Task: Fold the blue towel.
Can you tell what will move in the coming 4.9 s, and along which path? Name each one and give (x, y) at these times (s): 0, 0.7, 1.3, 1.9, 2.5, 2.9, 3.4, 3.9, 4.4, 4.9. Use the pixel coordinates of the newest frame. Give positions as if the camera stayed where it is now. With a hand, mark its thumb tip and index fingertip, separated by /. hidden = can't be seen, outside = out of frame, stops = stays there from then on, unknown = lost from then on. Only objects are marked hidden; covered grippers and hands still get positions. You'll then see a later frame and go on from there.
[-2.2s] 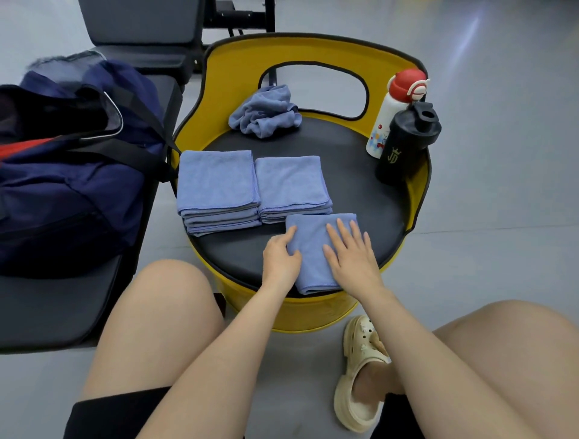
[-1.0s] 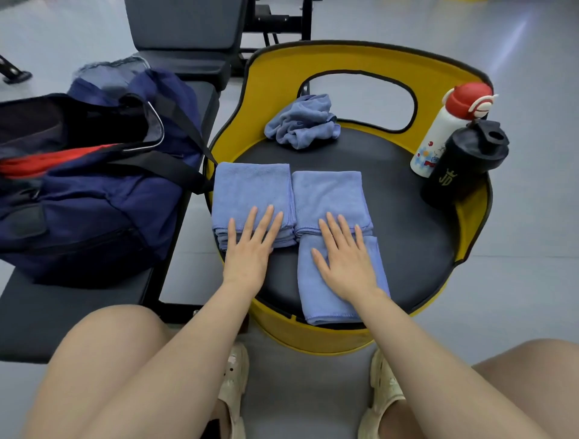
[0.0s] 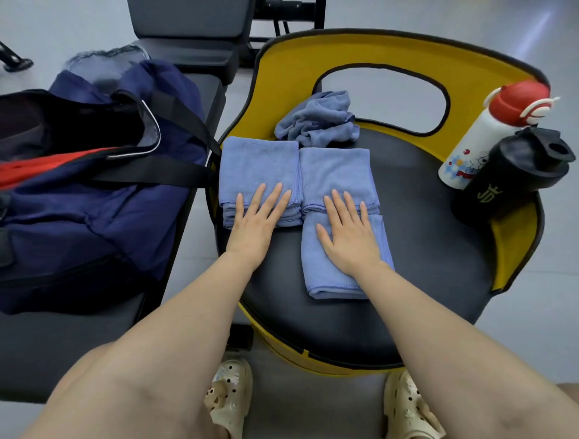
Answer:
blue microfiber towel: (318, 119) (318, 119) (321, 119) (341, 66) outside hidden hidden hidden hidden hidden
left hand: (265, 218)/(283, 186) (297, 152)/(307, 131) (305, 122)/(307, 110) outside unknown
right hand: (320, 226)/(328, 193) (329, 155)/(336, 135) (329, 125)/(329, 110) outside unknown

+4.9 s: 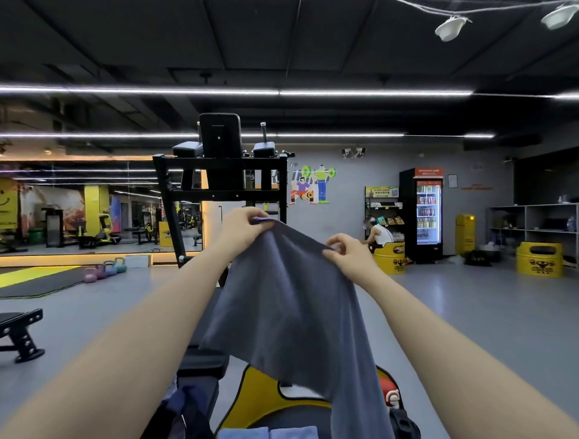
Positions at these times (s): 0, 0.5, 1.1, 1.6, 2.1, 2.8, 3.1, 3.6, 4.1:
blue microfiber towel: (294, 312) (300, 338) (298, 336) (296, 325) (296, 353) (324, 397) (315, 414) outside outside
left hand: (270, 218)/(271, 217) (301, 226)/(295, 227) (285, 238)/(285, 237) (253, 282)/(257, 276) (239, 239)/(243, 239) (250, 247)/(253, 244) (255, 280)/(258, 276) (251, 317)/(257, 316) (246, 388)/(252, 387)
right hand: (323, 248)/(323, 245) (293, 238)/(295, 233) (291, 238)/(292, 238) (317, 238)/(315, 235) (350, 238)/(347, 240) (379, 248)/(375, 250) (365, 283)/(364, 285) (342, 318)/(341, 321) (339, 390)/(338, 393)

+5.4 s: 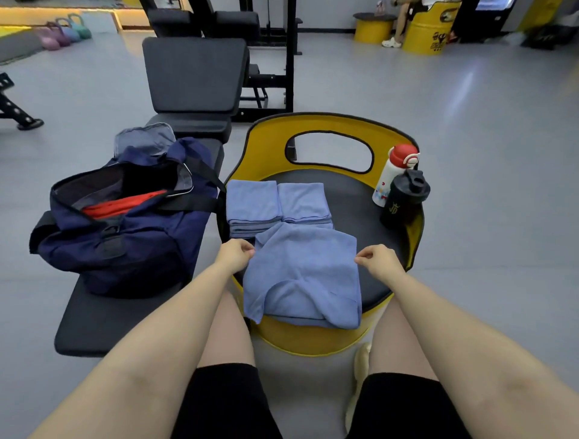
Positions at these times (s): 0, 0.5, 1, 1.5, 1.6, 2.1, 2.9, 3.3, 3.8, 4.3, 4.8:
blue microfiber towel: (303, 275) (305, 275) (304, 275) (301, 272) (301, 270) (302, 261) (307, 265) (308, 267) (307, 270) (311, 264) (309, 262)
left hand: (251, 251)/(253, 251) (262, 243)/(266, 242) (264, 226)/(262, 228) (257, 226)/(254, 219) (250, 221)/(244, 216) (241, 212)/(235, 207) (244, 217)/(240, 201) (239, 208)/(236, 209) (238, 215)/(234, 206) (235, 208)/(234, 211) (232, 210)/(235, 201)
right hand: (357, 258)/(358, 260) (350, 242)/(359, 244) (348, 240)/(356, 246) (342, 229)/(345, 230) (345, 223)/(349, 225) (364, 220)/(369, 213) (380, 221)/(377, 205) (384, 214)/(380, 207) (386, 226)/(381, 219) (398, 213)/(395, 209) (396, 219)/(395, 214)

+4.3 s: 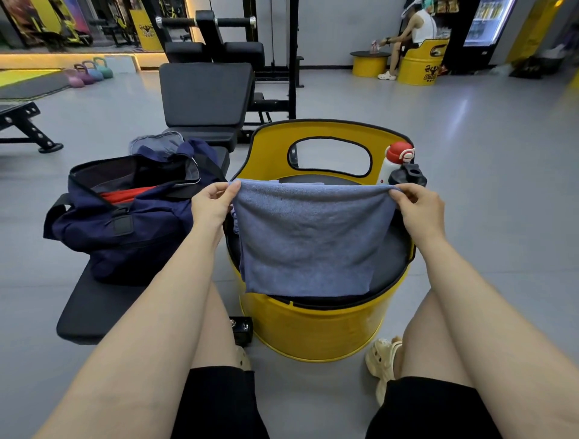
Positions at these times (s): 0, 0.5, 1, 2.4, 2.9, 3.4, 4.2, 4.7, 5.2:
blue microfiber towel: (311, 239) (309, 237) (311, 243) (321, 245) (311, 249) (310, 247) (306, 265) (306, 271) (305, 275)
left hand: (238, 184)/(237, 187) (236, 186)/(238, 177) (237, 187)/(238, 188) (264, 205)/(254, 175) (257, 209)/(248, 189) (258, 205)/(247, 190) (240, 246)/(249, 240) (242, 282)/(250, 276) (237, 275)/(240, 271)
right hand: (394, 188)/(391, 185) (392, 194)/(391, 189) (391, 189)/(390, 187) (398, 187)/(398, 188) (371, 192)/(372, 194) (360, 188)/(360, 189) (365, 228)/(364, 230) (364, 277)/(365, 279) (360, 272)/(363, 279)

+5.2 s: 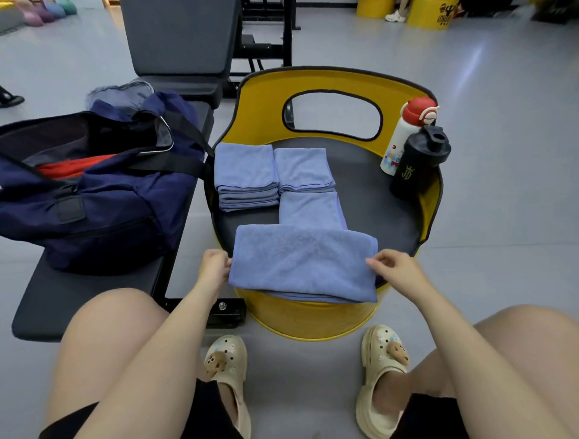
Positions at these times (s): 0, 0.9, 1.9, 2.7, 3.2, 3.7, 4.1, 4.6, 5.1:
blue microfiber towel: (304, 262) (308, 250) (308, 246) (310, 225) (297, 225) (299, 222) (314, 218) (322, 211) (334, 221)
left hand: (224, 262)/(227, 258) (243, 213)/(245, 217) (251, 213)/(253, 217) (246, 217)/(239, 197) (241, 213)/(227, 196) (241, 200)/(227, 183) (291, 183)/(278, 162) (304, 202)/(297, 188) (322, 209)/(306, 205)
right hand: (367, 259)/(371, 267) (373, 211)/(370, 218) (357, 212)/(357, 224) (373, 198)/(375, 187) (346, 207)/(355, 195) (303, 222)/(305, 204) (316, 200)/(310, 197) (338, 204)/(335, 200) (361, 212)/(358, 220)

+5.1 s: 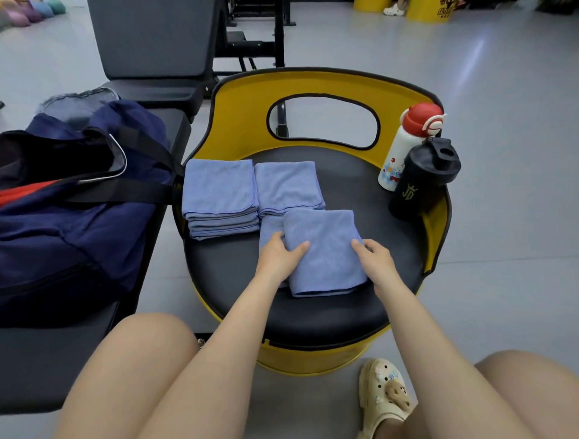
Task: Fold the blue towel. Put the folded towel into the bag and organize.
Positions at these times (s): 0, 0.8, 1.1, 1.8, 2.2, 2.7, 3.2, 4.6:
blue microfiber towel: (323, 252) (302, 236) (296, 240) (291, 237) stops
left hand: (307, 240)/(289, 233) (277, 228)/(270, 218) (267, 234)/(258, 219) (284, 229)/(278, 203) (286, 235)/(277, 211) (266, 241)/(256, 209) (162, 226)/(144, 187) outside
right hand: (355, 241)/(351, 250) (329, 230)/(328, 224) (322, 237)/(323, 225) (303, 231)/(303, 208) (302, 238)/(305, 216) (299, 246)/(306, 221) (231, 231)/(236, 195) (72, 145)/(90, 109)

